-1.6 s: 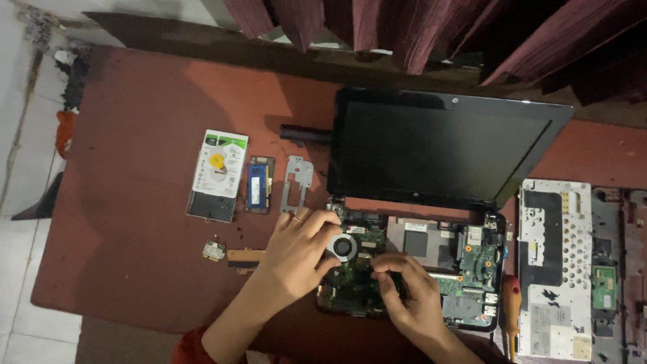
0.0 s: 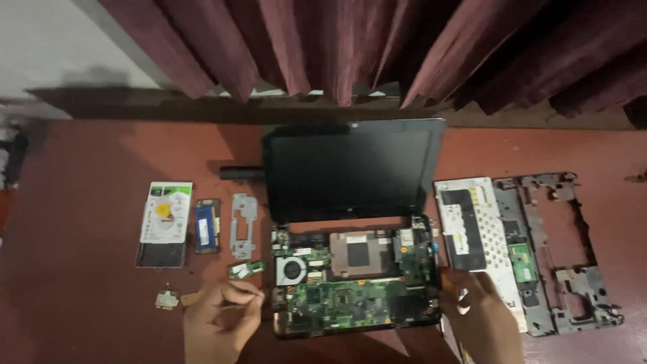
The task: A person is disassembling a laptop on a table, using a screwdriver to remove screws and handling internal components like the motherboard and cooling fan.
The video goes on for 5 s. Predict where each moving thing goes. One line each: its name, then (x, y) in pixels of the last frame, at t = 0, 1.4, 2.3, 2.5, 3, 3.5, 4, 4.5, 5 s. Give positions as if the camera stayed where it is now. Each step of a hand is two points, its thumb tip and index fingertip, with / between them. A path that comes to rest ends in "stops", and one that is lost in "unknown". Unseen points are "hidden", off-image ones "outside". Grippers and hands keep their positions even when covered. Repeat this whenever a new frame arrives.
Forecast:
yellow-orange screwdriver with red cap: (451, 303) (391, 331) (340, 272) (320, 261) (304, 265) (277, 273) (280, 265) (272, 263) (271, 252)
left hand: (258, 296)/(258, 305) outside/(360, 355) (316, 306)/(293, 279) (317, 305)/(290, 278) (314, 303)/(290, 277) (308, 302)/(290, 283) (287, 277)/(279, 249) (278, 285)/(287, 233) (273, 292)/(284, 220)
right hand: (446, 300)/(447, 277) (374, 347)/(375, 332) (334, 275)/(346, 266) (314, 271)/(321, 257) (298, 276)/(303, 262) (275, 294)/(264, 283) (266, 273)/(300, 262) (256, 267)/(274, 242) (252, 257)/(284, 246)

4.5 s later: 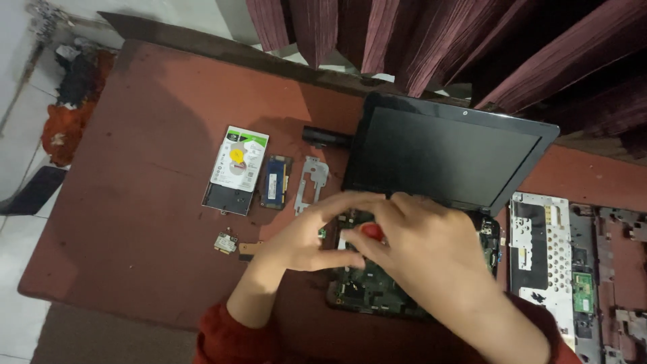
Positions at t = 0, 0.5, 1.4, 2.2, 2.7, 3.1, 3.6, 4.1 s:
left hand: (367, 256)/(381, 207) (366, 261)/(381, 193) (362, 234)/(382, 223) (369, 252)/(378, 210) (373, 241)/(384, 203) (361, 227)/(382, 222) (371, 240)/(366, 231) (354, 230)/(358, 228)
right hand: (347, 232)/(370, 212) (345, 222)/(378, 218) (373, 245)/(333, 208) (344, 234)/(388, 230) (366, 239)/(373, 223) (377, 251)/(355, 230) (354, 255)/(353, 212) (346, 222)/(378, 232)

